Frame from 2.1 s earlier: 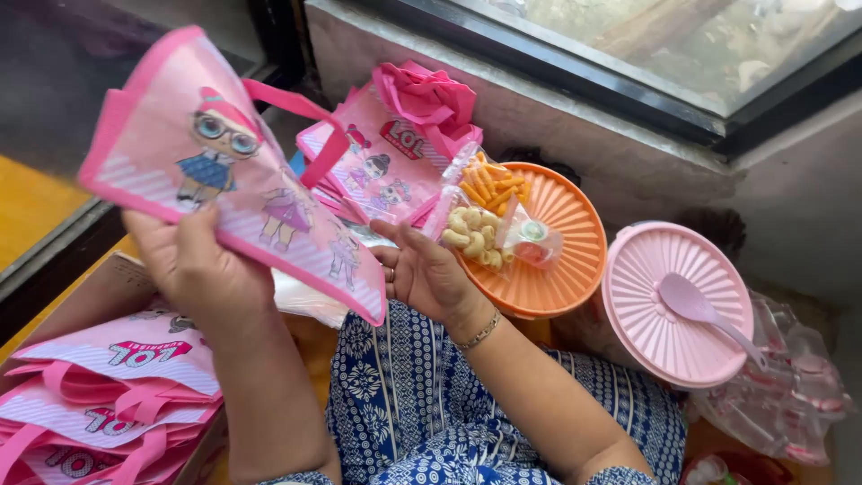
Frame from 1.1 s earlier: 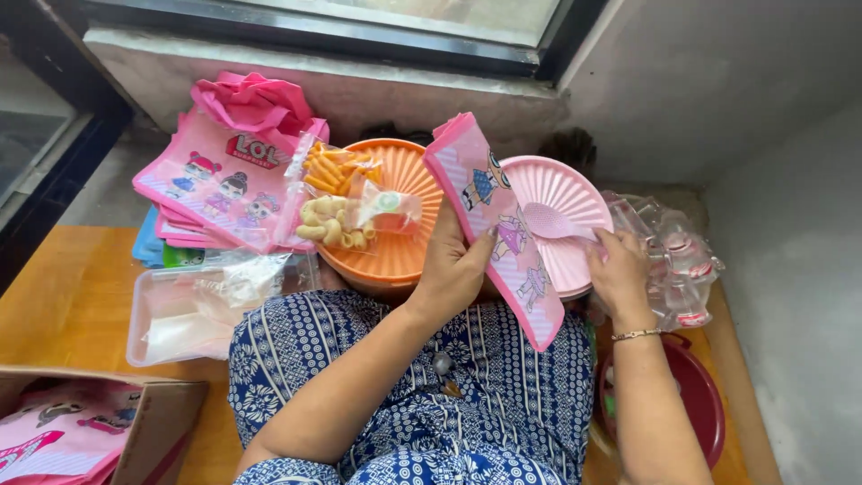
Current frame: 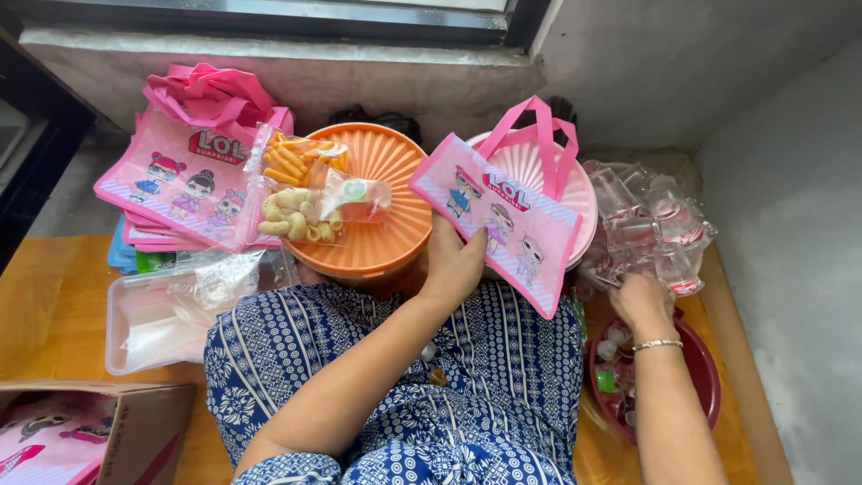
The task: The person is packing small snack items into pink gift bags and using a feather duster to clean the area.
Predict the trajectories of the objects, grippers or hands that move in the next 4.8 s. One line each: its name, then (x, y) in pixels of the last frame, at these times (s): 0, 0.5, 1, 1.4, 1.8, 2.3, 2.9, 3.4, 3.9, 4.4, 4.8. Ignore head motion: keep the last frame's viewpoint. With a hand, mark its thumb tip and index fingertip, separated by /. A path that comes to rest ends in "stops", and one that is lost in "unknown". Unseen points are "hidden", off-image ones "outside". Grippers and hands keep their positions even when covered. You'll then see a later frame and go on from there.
pink LOL gift bag: (498, 222) (493, 224) (488, 220) (486, 221) (484, 223) (487, 228) (493, 224) (502, 214) (489, 172) (499, 169) (466, 36)
lilac plastic spoon: (601, 280) (629, 288) stops
feather duster: hidden hidden hidden hidden hidden (683, 225) (690, 246) (633, 226) (577, 247) (622, 264) (568, 275)
left hand: (483, 229)/(464, 204) (477, 264)/(461, 245) (471, 273)/(459, 256) (461, 264)/(451, 248) (459, 270)/(448, 253) (452, 258)/(456, 256) (459, 255)/(466, 253) (457, 260)/(462, 254) (494, 264)/(484, 268) (501, 231)/(480, 213) (452, 110)/(454, 109)
right hand: (616, 290)/(625, 292) outside (593, 420)/(593, 456) (597, 352)/(595, 342) (561, 290)/(573, 281) (640, 334)/(638, 333) (690, 363)/(707, 351) (662, 328)/(679, 315) (618, 365)/(605, 364) (659, 376)/(675, 363) (638, 391)/(641, 369)

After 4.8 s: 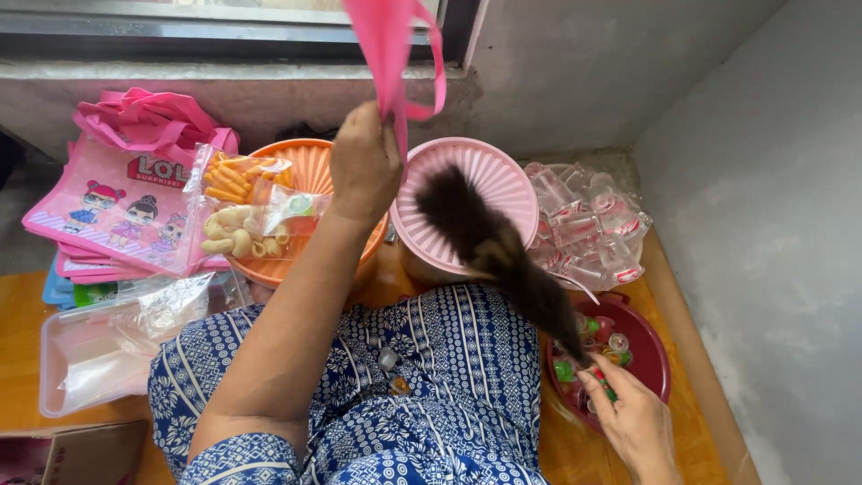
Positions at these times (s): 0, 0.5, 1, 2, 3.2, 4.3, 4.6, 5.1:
pink LOL gift bag: (388, 54) (376, 76) (448, 163) (440, 206) (447, 142) (461, 214) stops
feather duster: (515, 273) (627, 175) (667, 171) (587, 186) (601, 179) (530, 178) (564, 213) (529, 289)
left hand: (382, 123)/(385, 122) (420, 63)/(385, 6) (435, 212)/(410, 179) (420, 253)/(408, 231) (440, 161)/(458, 146) (444, 274)/(448, 260) (454, 262)/(440, 269) (454, 273)/(446, 265)
right hand: (585, 377)/(589, 357) (625, 294)/(625, 316) (649, 328)/(643, 340) (609, 287)/(624, 267) (624, 323)/(640, 304) (569, 318)/(581, 288) (582, 318)/(589, 301) (539, 329)/(542, 301)

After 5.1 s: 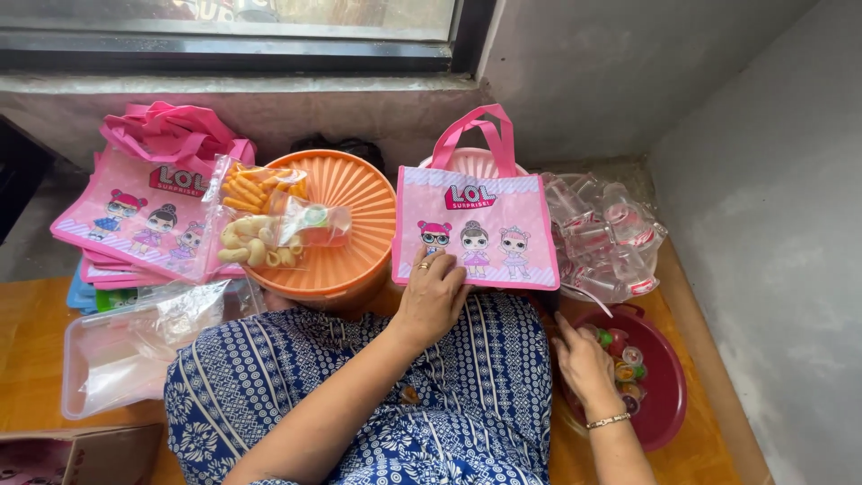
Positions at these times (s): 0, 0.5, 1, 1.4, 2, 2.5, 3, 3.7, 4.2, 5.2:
pink LOL gift bag: (475, 229) (476, 239) (474, 253) (472, 299) (482, 304) (479, 286) (513, 278) (493, 355) (481, 354) (495, 387)
feather duster: (547, 303) (523, 305) stops
left hand: (470, 284)/(461, 276) (461, 292)/(464, 284) (464, 293)/(456, 287) (471, 244)/(461, 207) (463, 289)/(484, 274) (490, 293)/(497, 300) (472, 286)/(484, 289) (466, 301)/(487, 252) (497, 299)/(511, 298) (453, 320)/(479, 304)
right hand: (554, 341)/(557, 313) (609, 295)/(594, 291) (543, 276)/(547, 272) (543, 339)/(549, 329) (606, 326)/(567, 319) (517, 304)/(504, 297) (591, 260)/(578, 269) (571, 299)/(562, 318) (570, 311)/(561, 303) (626, 366)/(657, 377)

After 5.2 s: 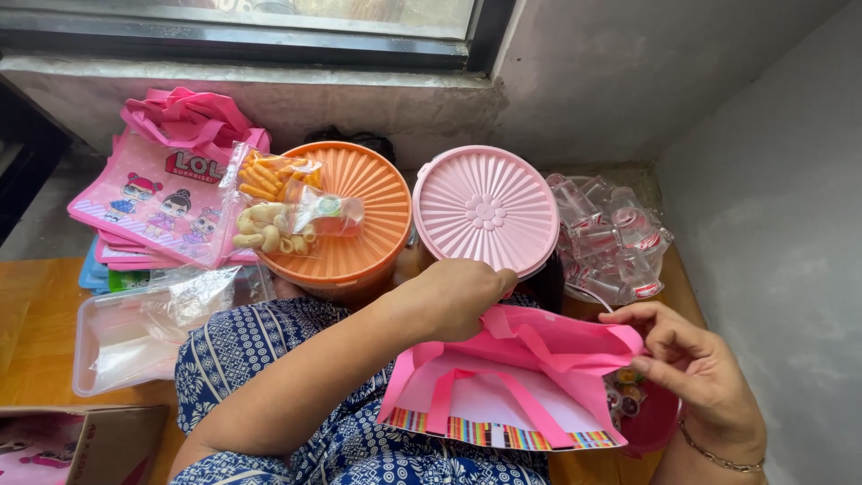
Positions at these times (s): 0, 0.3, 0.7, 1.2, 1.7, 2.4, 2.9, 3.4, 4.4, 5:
pink LOL gift bag: (505, 377) (486, 392) (494, 385) (508, 401) (497, 393) (500, 402) (498, 389) (505, 347) (481, 340) (512, 328)
left hand: (465, 311)/(491, 296) (489, 316)/(496, 300) (493, 318)/(493, 317) (512, 363)/(473, 342) (516, 272)/(458, 290) (523, 315)/(505, 353) (513, 267)/(505, 319) (571, 346)/(548, 293) (500, 296)/(492, 299) (446, 228)/(439, 246)
right hand: (635, 360)/(666, 371) (619, 351)/(629, 353) (499, 381)/(531, 333) (659, 339)/(664, 312) (568, 361)/(551, 318) (618, 284)/(580, 274) (574, 378)/(560, 362) (569, 300)/(549, 298) (481, 405)/(513, 392) (720, 442)/(673, 461)

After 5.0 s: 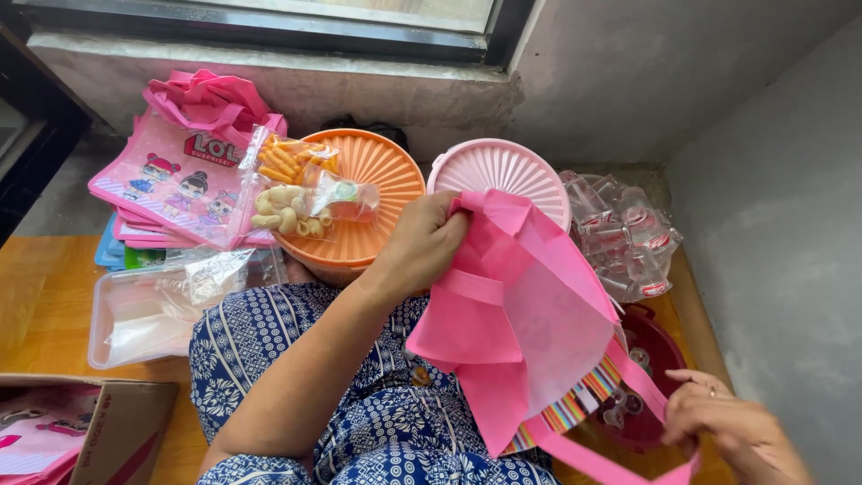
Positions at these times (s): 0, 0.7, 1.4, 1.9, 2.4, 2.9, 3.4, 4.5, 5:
pink LOL gift bag: (519, 317) (530, 296) (530, 365) (477, 338) (457, 345) (408, 340) (423, 328) (408, 329) (402, 327)
left hand: (456, 217)/(449, 234) (437, 299)/(456, 261) (498, 297)/(528, 272) (449, 267)/(457, 276) (413, 293)/(419, 290) (390, 323)/(380, 315) (339, 310)/(358, 287) (334, 318)/(356, 295) (334, 324)/(349, 296)
right hand: (721, 431)/(673, 453) (615, 305)/(609, 291) (587, 298)/(577, 304) (558, 297)/(543, 255) (524, 315)/(516, 255) (400, 381)/(388, 318) (463, 357)/(449, 329) (401, 360)/(391, 331) (340, 225)/(336, 169)

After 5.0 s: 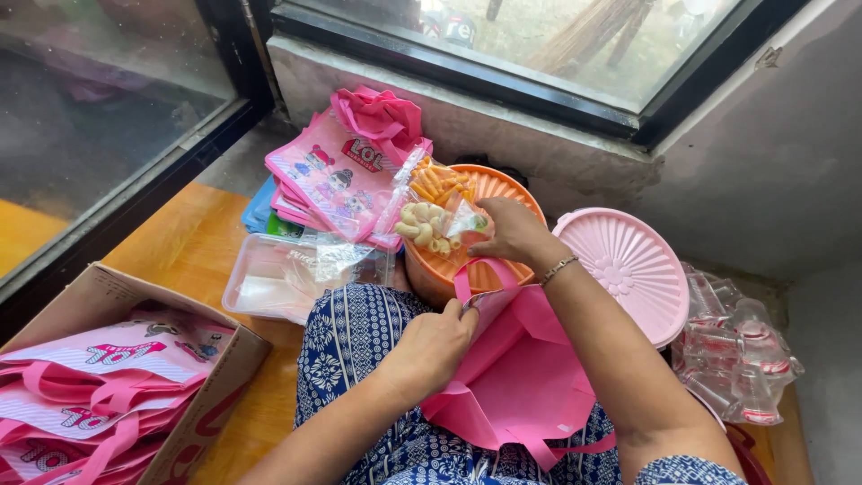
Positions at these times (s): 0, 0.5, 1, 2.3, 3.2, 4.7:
clear packet of jelly cups: (469, 221) (534, 199) (501, 348) hidden (515, 348) hidden
packet of pale macaroni snacks: (424, 226) (424, 226) (424, 226) (424, 226) (424, 226) (476, 323)
left hand: (446, 343)/(467, 321) (444, 343)/(461, 322) (450, 347)/(472, 321) (443, 352)/(469, 325) (445, 352)/(472, 331) (452, 363)/(465, 311)
right hand: (469, 252)/(477, 201) (513, 217)/(535, 181) (481, 366)/(490, 344) (473, 365)/(497, 339) (474, 272)/(480, 265) (482, 341)/(491, 346)

